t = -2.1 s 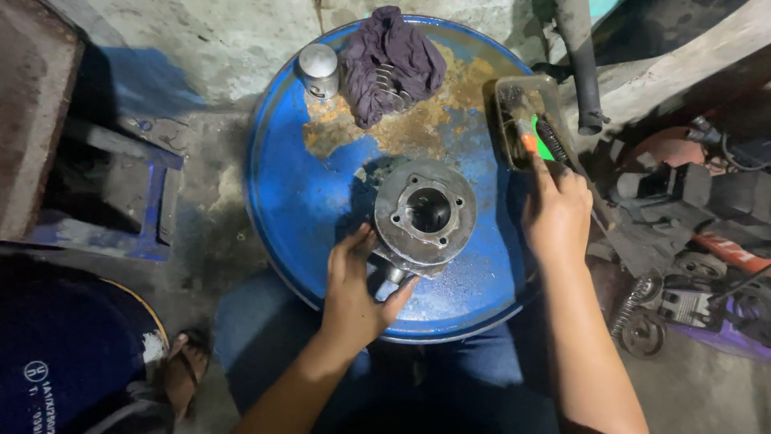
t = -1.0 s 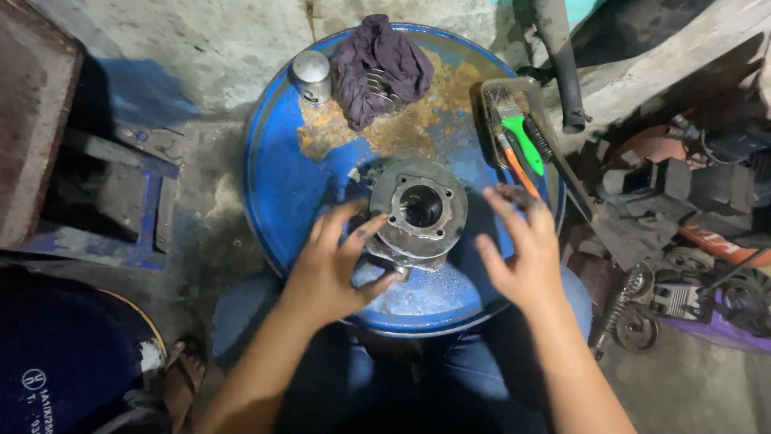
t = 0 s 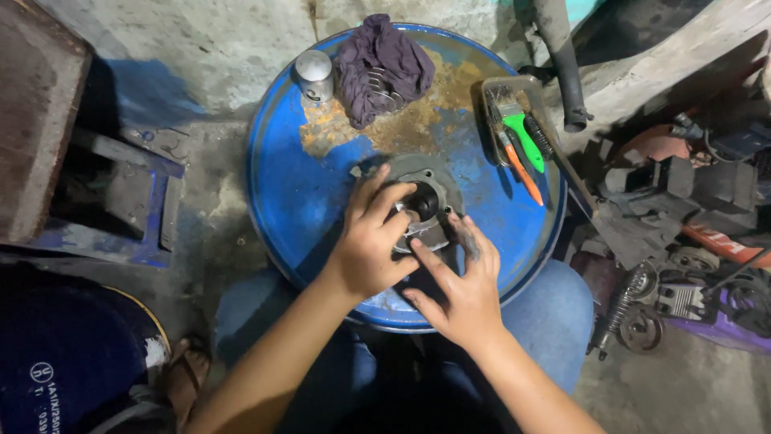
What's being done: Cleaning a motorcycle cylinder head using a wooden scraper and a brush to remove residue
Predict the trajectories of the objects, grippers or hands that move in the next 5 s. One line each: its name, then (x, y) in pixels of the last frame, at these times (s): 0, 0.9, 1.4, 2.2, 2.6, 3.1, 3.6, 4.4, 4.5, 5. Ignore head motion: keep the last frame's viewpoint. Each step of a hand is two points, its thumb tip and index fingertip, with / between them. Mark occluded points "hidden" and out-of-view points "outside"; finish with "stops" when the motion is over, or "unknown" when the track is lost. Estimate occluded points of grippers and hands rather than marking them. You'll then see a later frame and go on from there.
left hand: (423, 247)/(412, 222) (409, 259)/(410, 219) stops
right hand: (404, 289)/(414, 241) (455, 247)/(455, 198) (451, 281)/(434, 229) (469, 256)/(454, 203) (465, 259)/(433, 217) (471, 216)/(443, 181) (468, 238)/(442, 186) (471, 221)/(441, 180) (466, 200)/(448, 164) (524, 181)/(541, 167)

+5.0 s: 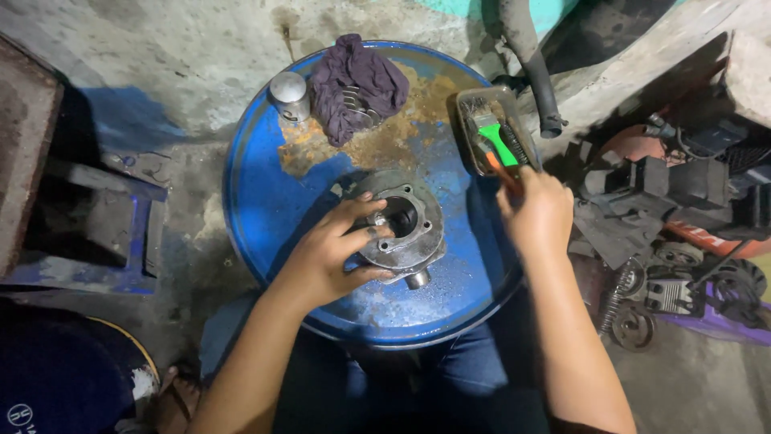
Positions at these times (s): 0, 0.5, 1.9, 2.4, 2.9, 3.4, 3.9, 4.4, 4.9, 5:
orange-handled paintbrush: (498, 166) (509, 170) (505, 196) (499, 197) (500, 160) (488, 163) (479, 170) stops
left hand: (391, 275)/(393, 235) (389, 274)/(392, 235) (388, 276)/(390, 234) (393, 275)/(393, 237) (415, 313)/(420, 279) (405, 324)/(414, 295) (376, 279)/(382, 246) (378, 276)/(384, 243) (394, 274)/(390, 238) (395, 272)/(391, 238)
right hand: (502, 190)/(518, 175) (497, 165)/(499, 161) (528, 187)/(510, 197) (531, 185)/(513, 196) (500, 173)/(495, 159) (461, 215)/(483, 162) (386, 317)/(378, 259) (439, 257)/(429, 206) (437, 226)/(409, 184) (437, 217)/(405, 179)

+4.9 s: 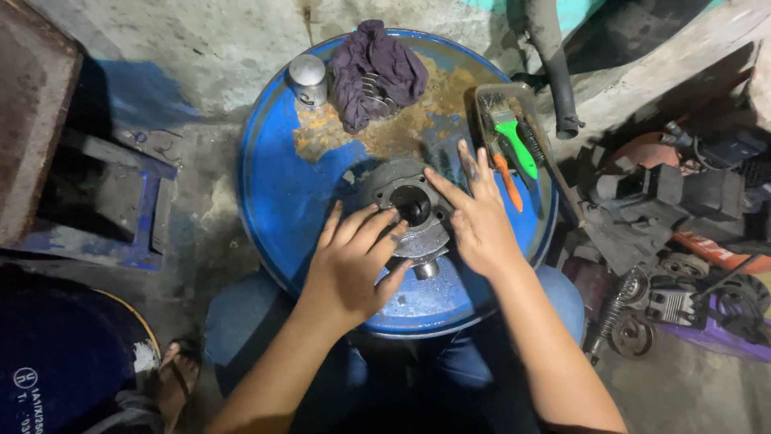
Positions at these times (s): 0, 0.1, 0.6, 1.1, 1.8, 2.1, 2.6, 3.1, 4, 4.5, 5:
right hand: (453, 217)/(427, 173) (454, 208)/(423, 169) (446, 212)/(417, 166) (420, 317)/(393, 246) (456, 226)/(428, 180) (438, 200)/(407, 167) (425, 200)/(388, 176) (437, 201)/(402, 168) (455, 190)/(411, 162) (459, 184)/(425, 151) (478, 184)/(436, 156)

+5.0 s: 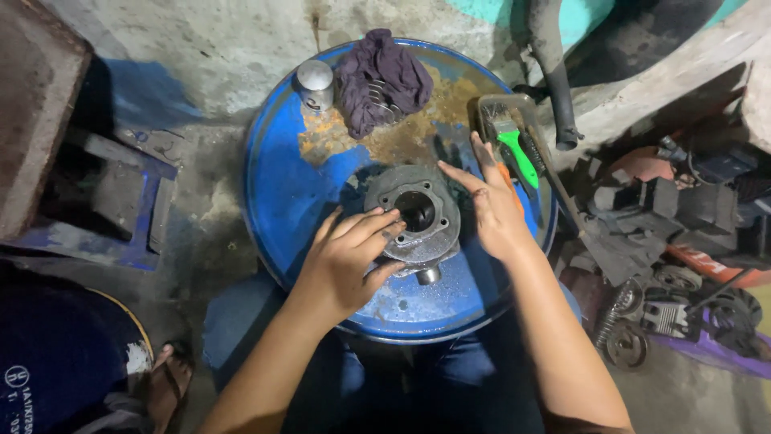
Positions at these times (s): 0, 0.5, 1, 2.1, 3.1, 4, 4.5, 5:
left hand: (400, 265)/(402, 227) (398, 267)/(403, 228) (401, 266)/(402, 229) (395, 277)/(407, 237) (417, 276)/(416, 250) (438, 266)/(430, 231) (459, 275)/(429, 235) (446, 262)/(424, 237)
right hand: (482, 191)/(441, 163) (452, 223)/(428, 169) (462, 207)/(428, 167) (448, 297)/(436, 230) (463, 273)/(451, 225) (457, 248)/(446, 199) (460, 259)/(453, 207) (466, 236)/(445, 183)

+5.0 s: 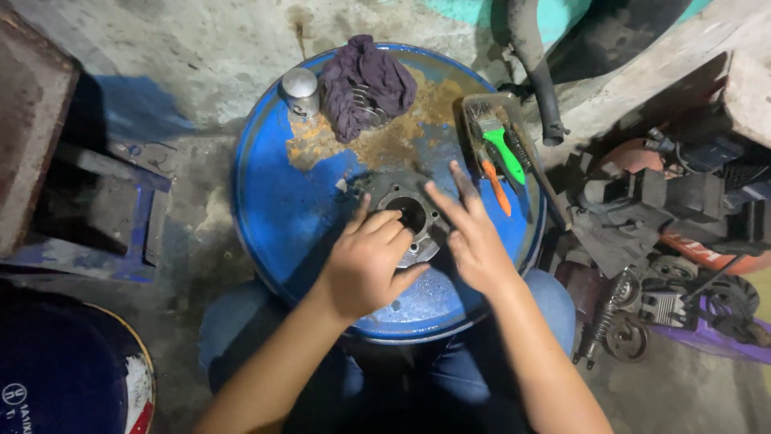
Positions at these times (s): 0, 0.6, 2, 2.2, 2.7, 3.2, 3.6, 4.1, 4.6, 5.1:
wooden-handled wire brush: (538, 175) (538, 175) (483, 197) (470, 200) (453, 211) (452, 218) (444, 208) (418, 179) (452, 220) (465, 246)
left hand: (431, 264)/(409, 240) (435, 263)/(407, 248) (430, 258)/(418, 246) (438, 259)/(419, 243) (449, 253)/(418, 243) (452, 245)/(417, 243) (447, 247)/(414, 242) (442, 254)/(413, 244) (436, 257)/(413, 244) (443, 257)/(411, 246)
right hand: (449, 237)/(427, 186) (451, 222)/(435, 176) (493, 241)/(491, 201) (486, 245)/(482, 203) (467, 247)/(457, 210) (470, 262)/(457, 225) (467, 251)/(452, 218) (433, 214)/(415, 183) (469, 264)/(453, 227) (485, 296)/(471, 248)

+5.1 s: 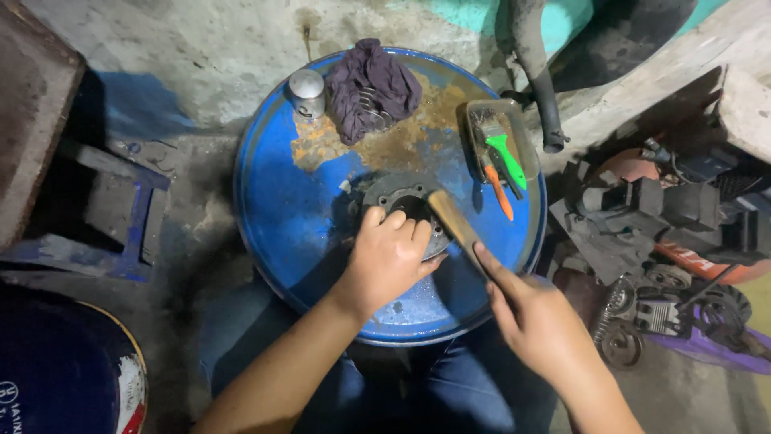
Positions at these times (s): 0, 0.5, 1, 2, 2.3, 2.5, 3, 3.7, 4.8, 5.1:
wooden-handled wire brush: (471, 244) (447, 203) (429, 178) (472, 241) (443, 196) (439, 190) (441, 193) (441, 194) (471, 245) (442, 198)
right hand: (490, 293)/(477, 245) (469, 246)/(451, 213) (441, 211)/(424, 178) (491, 289)/(476, 239) (460, 233)/(447, 191) (455, 227)/(441, 184) (460, 232)/(445, 199) (457, 229)/(441, 196) (490, 295)/(474, 251) (461, 236)/(446, 201)

